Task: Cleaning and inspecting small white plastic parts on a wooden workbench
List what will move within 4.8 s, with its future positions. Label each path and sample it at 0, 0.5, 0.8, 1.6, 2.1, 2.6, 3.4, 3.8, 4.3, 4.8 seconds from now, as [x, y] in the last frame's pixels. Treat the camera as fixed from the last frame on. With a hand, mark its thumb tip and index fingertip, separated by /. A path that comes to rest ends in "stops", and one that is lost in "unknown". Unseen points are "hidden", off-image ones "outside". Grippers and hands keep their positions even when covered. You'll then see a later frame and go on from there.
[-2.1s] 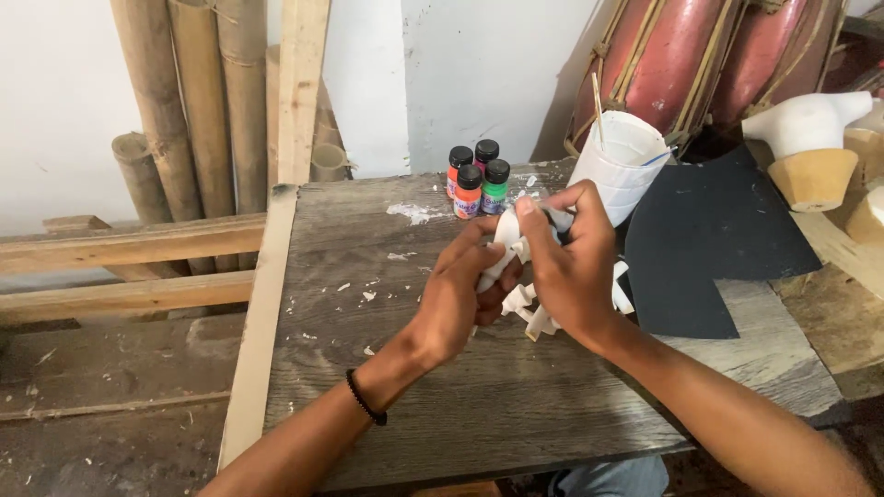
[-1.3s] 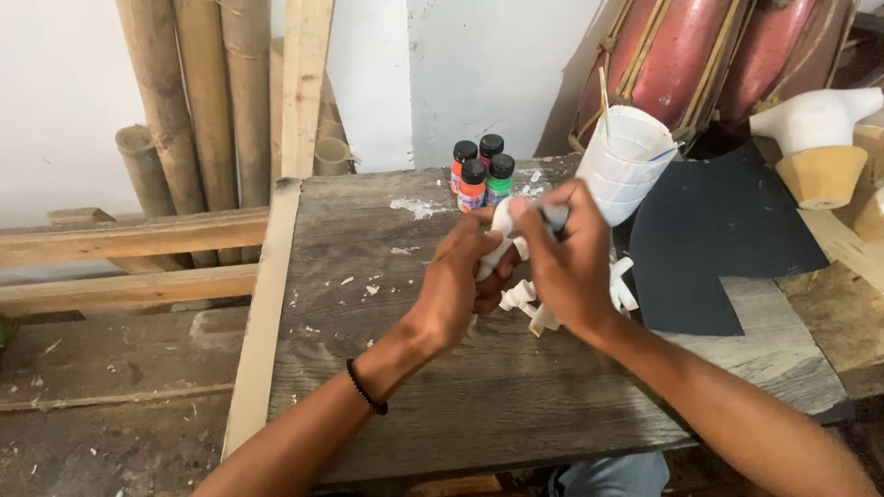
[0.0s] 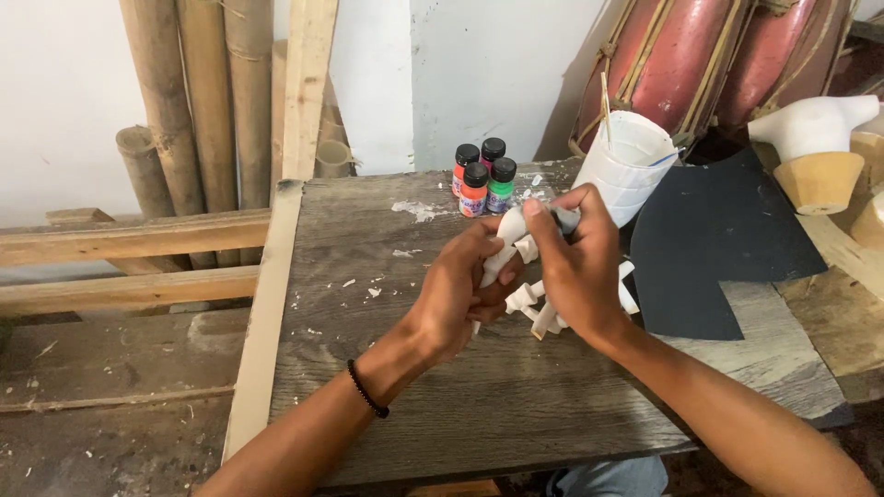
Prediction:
right hand: [532, 203]/[544, 223] [536, 195]/[549, 215] [537, 195]/[548, 214] [541, 199]/[550, 218] [528, 200]/[536, 219] [505, 206]/[515, 226] [523, 189]/[536, 208] [525, 201]/[531, 217] [519, 190]/[533, 212] [519, 204]/[534, 222]

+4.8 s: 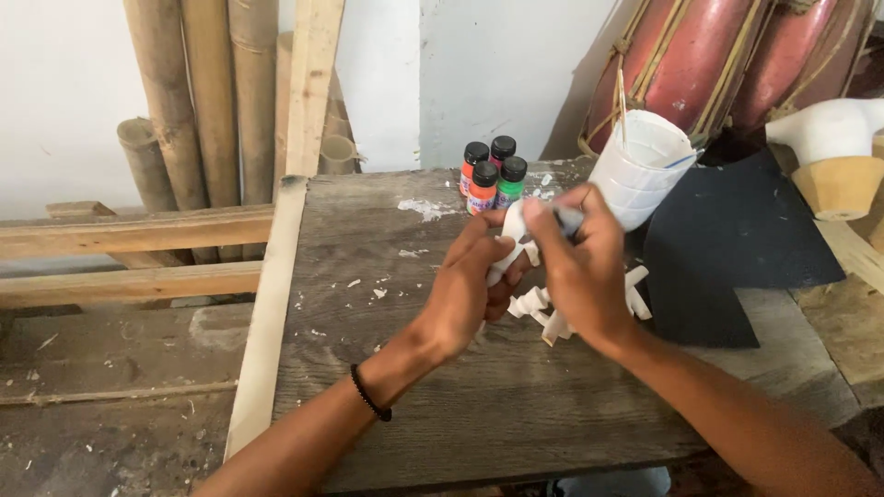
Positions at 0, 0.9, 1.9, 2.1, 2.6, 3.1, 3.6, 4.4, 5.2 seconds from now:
small folded gray sandpaper: [566, 220] [574, 207] [570, 217] [570, 209] [567, 206] [565, 216] [565, 231] [550, 239] [557, 222]
left hand: [505, 245]/[520, 216] [517, 259]/[526, 229] [516, 267]/[518, 228] [518, 267]/[520, 227] [521, 269]/[520, 233] [513, 268]/[514, 230] [512, 268]/[522, 230] [507, 265]/[524, 226] [501, 260]/[514, 204]
right hand: [531, 205]/[546, 224] [545, 195]/[553, 212] [534, 205]/[545, 227] [536, 198]/[543, 216] [536, 189]/[546, 209] [534, 202]/[542, 223] [530, 213]/[543, 231] [516, 229]/[545, 231] [532, 208]/[556, 208]

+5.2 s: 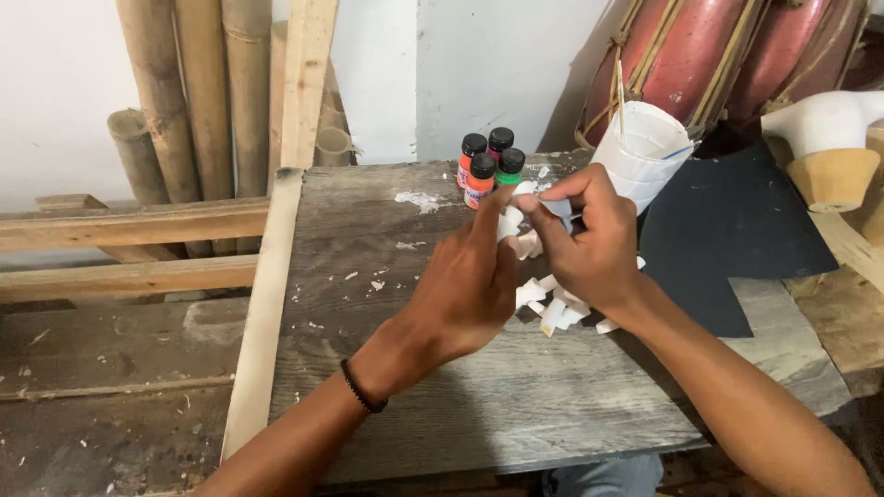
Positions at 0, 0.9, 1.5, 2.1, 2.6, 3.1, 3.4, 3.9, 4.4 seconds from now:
small folded gray sandpaper: [555, 213] [544, 225] [545, 219] [566, 206] [582, 204] [573, 202] [576, 212] [569, 215] [558, 219]
left hand: [499, 251]/[512, 194] [492, 270]/[509, 172] [488, 273]/[518, 175] [497, 257]/[517, 184] [522, 221]/[535, 235] [502, 217]/[528, 243] [504, 209]/[527, 251] [507, 215]/[520, 249] [499, 205]/[513, 253]
right hand: [530, 198]/[554, 199] [521, 222]/[540, 216] [518, 218]/[538, 209] [529, 196]/[546, 198] [551, 190]/[559, 197] [539, 190]/[548, 204] [538, 194]/[547, 205] [536, 193]/[559, 204] [531, 202]/[556, 210]

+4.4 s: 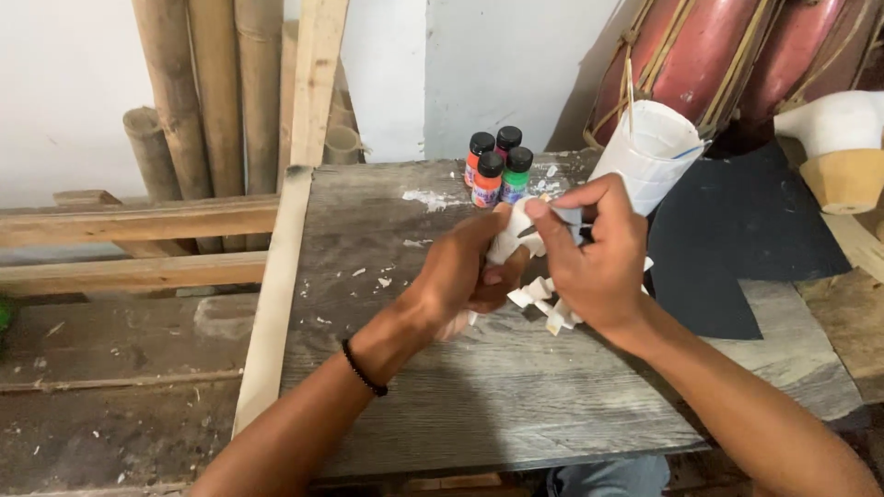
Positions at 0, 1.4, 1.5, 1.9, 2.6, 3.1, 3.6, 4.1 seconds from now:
small folded gray sandpaper: [566, 220] [560, 225] [559, 227] [577, 218] [565, 222] [553, 229] [550, 233] [553, 237]
left hand: [507, 205]/[521, 253] [511, 213]/[526, 243] [513, 214]/[523, 264] [518, 222]/[529, 256] [513, 217]/[519, 266] [508, 221]/[522, 252] stops
right hand: [540, 202]/[564, 211] [524, 208]/[548, 213] [527, 212]/[555, 216] [542, 198]/[565, 207] [526, 208]/[550, 215] [521, 212]/[550, 218] [519, 216]/[547, 223] [516, 224]/[545, 225]

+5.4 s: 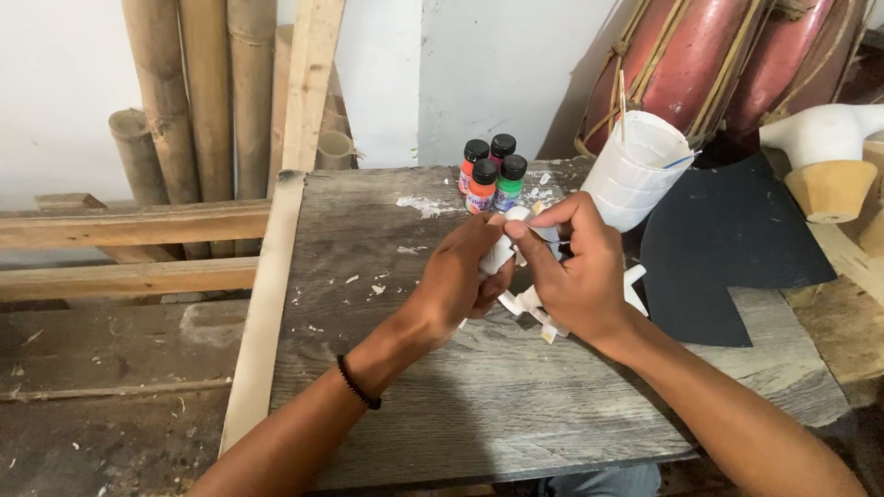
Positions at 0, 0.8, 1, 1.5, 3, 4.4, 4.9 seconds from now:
white carved puppet arm piece: [501, 246] [501, 244] [504, 241] [505, 236] [518, 231] [515, 238] [507, 243]
small folded gray sandpaper: [546, 236] [544, 240] [563, 222] [557, 221] [574, 211] [562, 222] [544, 236]
left hand: [499, 222]/[519, 240] [496, 218]/[518, 238] [498, 223]/[519, 239] [498, 229]/[527, 229] [514, 256]/[532, 223] [512, 261]/[518, 213] [501, 266]/[498, 196]
right hand: [514, 218]/[543, 222] [509, 234]/[530, 232] [530, 207]/[551, 212] [526, 203]/[552, 207] [535, 199]/[550, 208] [523, 210]/[542, 217] [509, 228]/[535, 228]

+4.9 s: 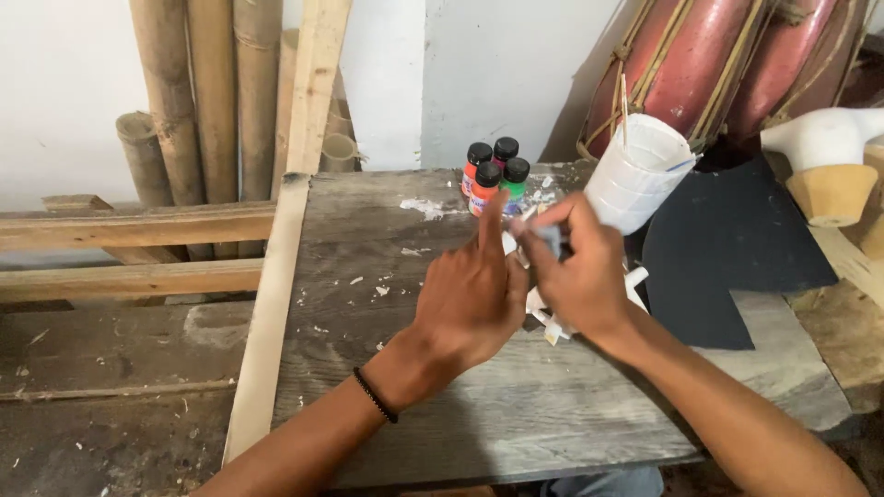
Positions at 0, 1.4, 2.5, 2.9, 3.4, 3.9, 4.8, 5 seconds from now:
white carved puppet arm piece: [510, 243] [513, 241] [520, 234] [511, 241] [512, 235] [519, 234] [511, 230] [513, 223]
small folded gray sandpaper: [546, 236] [551, 227] [569, 212] [553, 228] [553, 227] [574, 212] [563, 218] [540, 240]
left hand: [504, 266]/[501, 196] [506, 263]/[508, 193] [510, 263]/[516, 222] [510, 265]/[518, 224] [510, 258]/[523, 222] [514, 268]/[527, 226] [506, 259]/[529, 223] [503, 244]/[527, 221]
right hand: [512, 228]/[537, 229] [519, 219]/[538, 218] [532, 199]/[551, 205] [516, 219]/[544, 216] [516, 221]/[540, 219] [540, 197]/[559, 202] [521, 209]/[543, 214] [496, 230]/[525, 229]

